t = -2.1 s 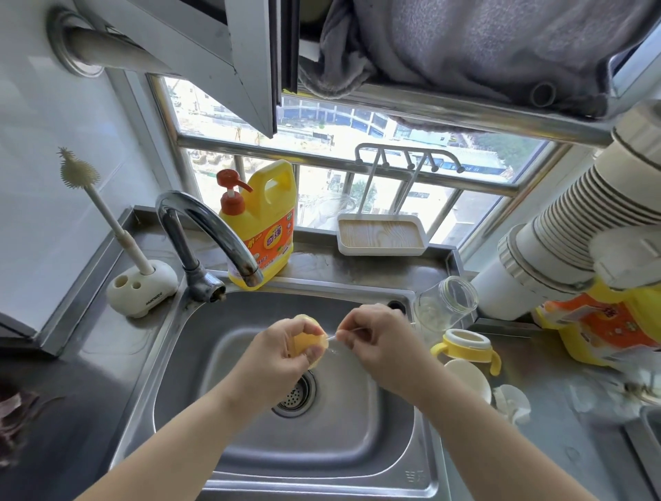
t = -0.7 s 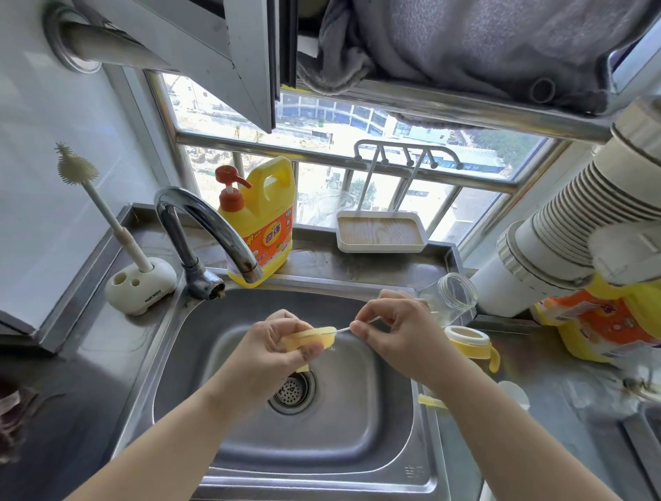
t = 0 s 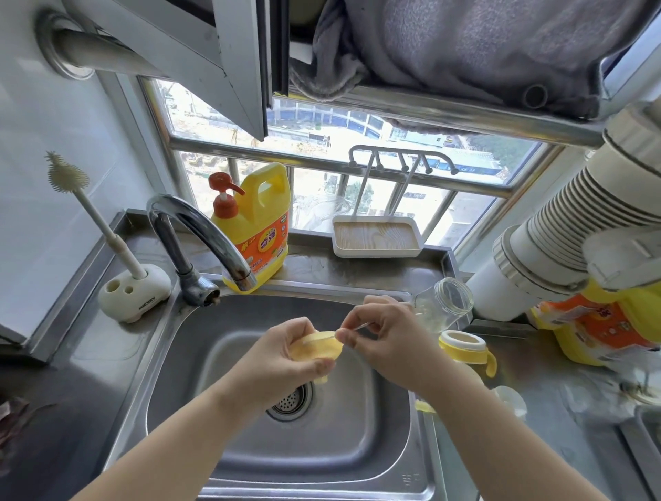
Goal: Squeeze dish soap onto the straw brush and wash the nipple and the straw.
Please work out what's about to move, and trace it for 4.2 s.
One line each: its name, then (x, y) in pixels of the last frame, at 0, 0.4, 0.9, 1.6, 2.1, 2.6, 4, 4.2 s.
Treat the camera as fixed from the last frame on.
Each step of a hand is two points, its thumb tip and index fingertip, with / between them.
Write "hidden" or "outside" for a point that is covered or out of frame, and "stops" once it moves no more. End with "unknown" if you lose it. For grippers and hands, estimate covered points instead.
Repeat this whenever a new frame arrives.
yellow silicone bottle nipple: (316, 347) (316, 346) (313, 344) (329, 345) (324, 344) (331, 343) (327, 347) (333, 346)
thin white straw brush: (357, 329) (365, 330) (360, 329) (370, 329) (371, 332) (377, 332) (382, 339) (382, 337)
left hand: (339, 366)/(319, 358) (339, 357)/(299, 358) (337, 361)/(331, 327) (329, 356)/(339, 333) (334, 360)/(339, 326) (344, 350)/(338, 344) (334, 367)/(339, 355) (350, 369)/(345, 352)
right hand: (331, 331)/(338, 338) (349, 326)/(357, 336) (339, 330)/(345, 338) (345, 333)/(351, 340) (350, 332)/(359, 340) (352, 332)/(358, 341) (361, 337)/(371, 348) (352, 338)/(360, 346)

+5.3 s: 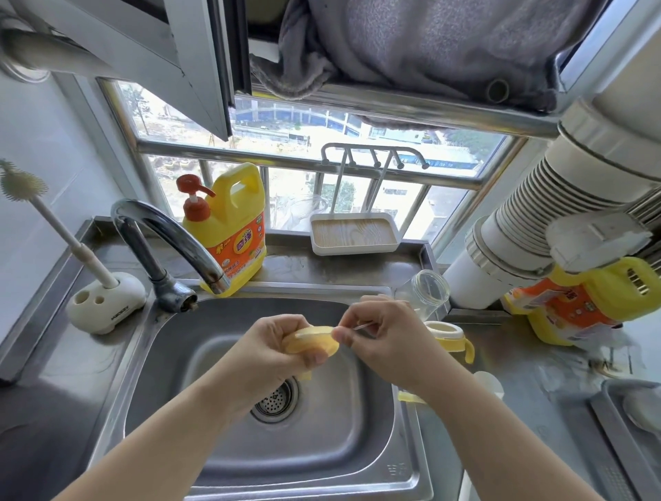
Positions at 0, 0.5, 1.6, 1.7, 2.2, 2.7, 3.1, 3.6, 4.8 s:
left hand: (331, 362)/(319, 358) (319, 363)/(298, 345) (321, 354)/(323, 327) (318, 356)/(321, 320) (337, 359)/(325, 359) (324, 345)/(322, 339) (338, 371)/(332, 356) (328, 363)/(319, 353) (342, 360)/(333, 357)
right hand: (329, 331)/(339, 339) (343, 330)/(354, 342) (344, 330)/(344, 332) (339, 331)/(328, 324) (321, 335)/(324, 343) (346, 325)/(356, 335) (318, 335)/(330, 344) (346, 329)/(358, 340) (331, 335)/(341, 347)

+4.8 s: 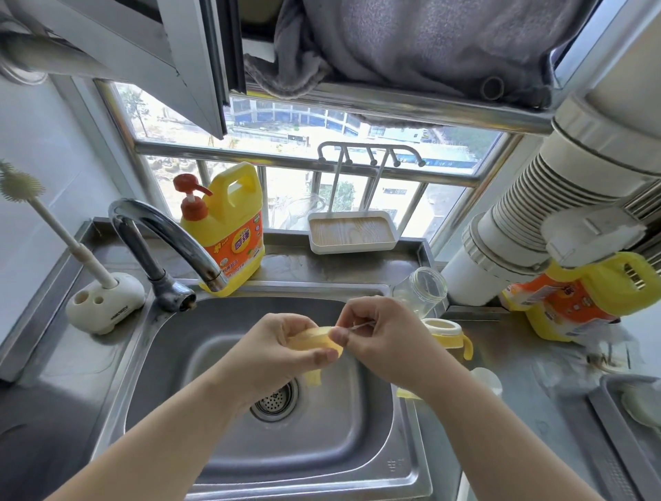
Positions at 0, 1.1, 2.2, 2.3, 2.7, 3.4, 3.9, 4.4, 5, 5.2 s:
yellow silicone bottle nipple: (315, 342) (311, 340) (307, 338) (306, 338) (300, 330) (304, 331) (306, 329) (292, 329) (303, 342) (303, 355)
thin white straw brush: (358, 325) (361, 327) (368, 332) (367, 331) (367, 324) (347, 335) (348, 326) (354, 329) (340, 334) (343, 345)
left hand: (338, 356)/(330, 353) (332, 358)/(333, 345) (314, 354)/(321, 342) (316, 351)/(323, 337) (310, 337)/(320, 324) (311, 338)/(310, 327) (308, 333)/(314, 317) (292, 325)/(297, 317) (318, 377)/(314, 328) (308, 362)/(311, 334)
right hand: (327, 331)/(338, 342) (333, 332)/(345, 343) (349, 330)/(363, 345) (342, 329)/(357, 347) (343, 318)/(361, 340) (325, 328)/(332, 347) (328, 318)/(340, 337) (341, 322)/(355, 341) (314, 338)/(330, 363) (312, 346)/(321, 367)

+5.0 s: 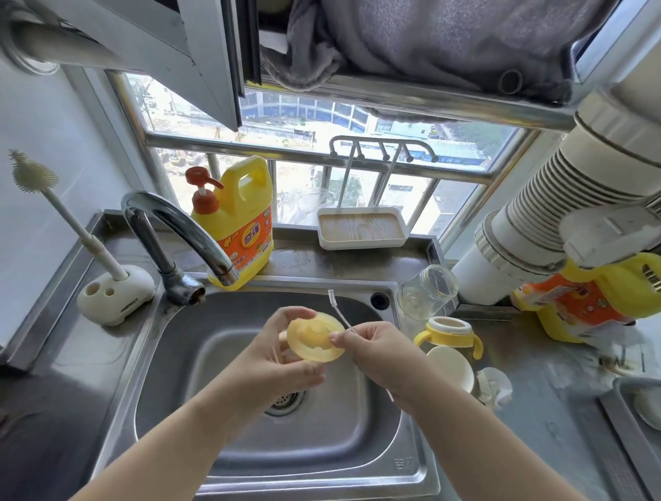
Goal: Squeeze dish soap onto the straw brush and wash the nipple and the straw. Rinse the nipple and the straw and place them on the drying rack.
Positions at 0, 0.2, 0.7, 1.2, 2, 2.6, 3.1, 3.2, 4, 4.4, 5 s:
yellow silicone bottle nipple: (315, 338) (314, 351) (321, 356) (321, 371) (275, 363) (250, 339) (260, 350) (259, 351) (253, 340) (257, 337) (259, 338)
thin white straw brush: (352, 331) (354, 342) (350, 346) (340, 359) (330, 351) (269, 330) (280, 338) (279, 338) (271, 329) (275, 327) (279, 329)
left hand: (331, 374)/(326, 325) (319, 358)/(323, 330) (334, 396)/(331, 327) (337, 414)/(336, 351) (287, 398)/(286, 344) (202, 322)/(196, 308) (208, 291)/(207, 275) (207, 289)/(206, 276) (206, 295)/(206, 286) (207, 296)/(206, 285) (208, 313)/(201, 289)
right hand: (326, 334)/(341, 360) (323, 342)/(332, 364) (357, 333)/(351, 343) (331, 350)/(329, 355) (331, 349)/(338, 358) (262, 338)/(259, 356) (272, 343)/(274, 359) (272, 342)/(272, 357) (267, 329)/(269, 345) (272, 327)/(273, 343) (275, 329)/(276, 345)

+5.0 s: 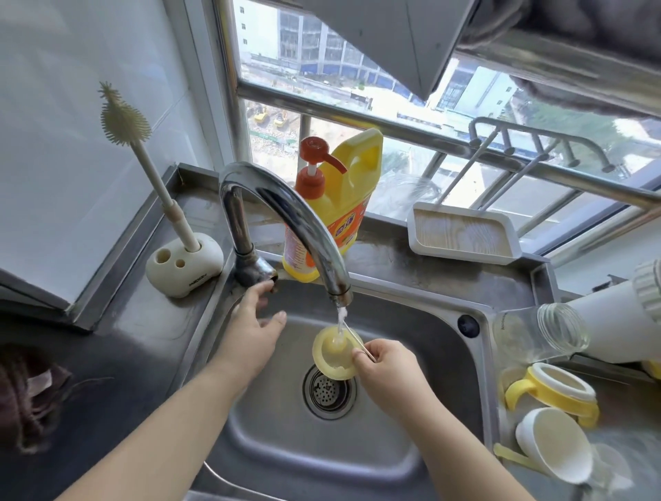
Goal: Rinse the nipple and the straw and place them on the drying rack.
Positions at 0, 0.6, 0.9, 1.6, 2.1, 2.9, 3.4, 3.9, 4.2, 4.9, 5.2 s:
yellow silicone bottle nipple: (337, 352) (318, 358) (325, 369) (324, 365) (327, 356) (327, 364) (329, 364) (341, 371) (342, 367) (317, 345) (331, 356)
thin white straw brush: (362, 346) (366, 350) (358, 366) (357, 366) (361, 361) (362, 369) (385, 351) (368, 360) (370, 361) (371, 361) (389, 344)
left hand: (284, 310)/(279, 280) (310, 372)/(325, 342) (318, 381)/(334, 347) (325, 359)/(330, 345) (329, 352)/(333, 341) (328, 351)/(332, 346) (324, 364)/(338, 341) (355, 403)/(345, 344) (357, 393)/(338, 383) (318, 339)/(319, 350) (340, 353)/(332, 359)
right hand: (358, 346)/(356, 364) (367, 355)/(367, 364) (370, 361)/(357, 367) (354, 353)/(348, 358) (350, 350)/(351, 359) (350, 360)/(351, 369) (387, 355)/(381, 361) (359, 371)/(360, 394) (353, 368)/(352, 388) (374, 353)/(372, 361) (366, 337)/(362, 342)

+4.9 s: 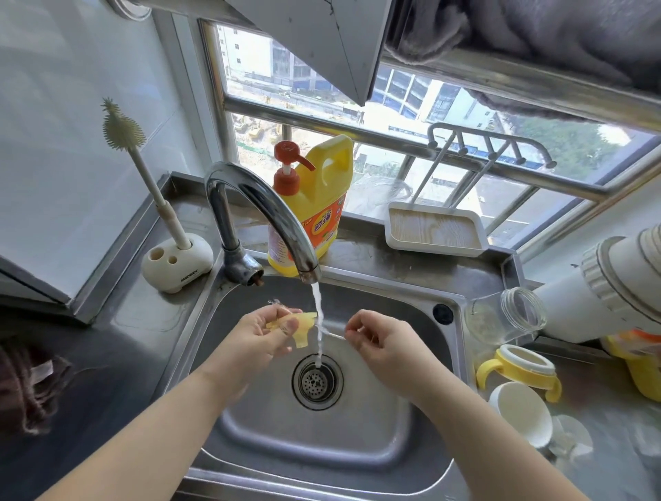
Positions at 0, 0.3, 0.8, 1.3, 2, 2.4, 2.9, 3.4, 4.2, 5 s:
yellow silicone bottle nipple: (296, 326) (307, 333) (307, 327) (303, 321) (311, 323) (318, 328) (309, 319) (317, 328) stops
thin white straw brush: (344, 338) (360, 322) (352, 319) (344, 315) (360, 315) (360, 319) (379, 318) (368, 320) (368, 321) (377, 323)
left hand: (297, 322)/(298, 330) (315, 330)/(308, 336) (315, 327)/(313, 327) (321, 328)/(311, 326) (339, 342)/(324, 328) (328, 342)/(336, 309) (332, 339)/(328, 331) (337, 341)/(310, 334) (334, 337)/(318, 336) (342, 337)/(326, 336)
right hand: (347, 331)/(345, 337) (339, 316)/(336, 322) (327, 315)/(328, 321) (317, 311)/(318, 317) (335, 313)/(334, 318) (333, 317)/(334, 321) (352, 313)/(351, 318) (340, 316)/(341, 321) (345, 319)/(344, 323) (351, 322)/(351, 328)

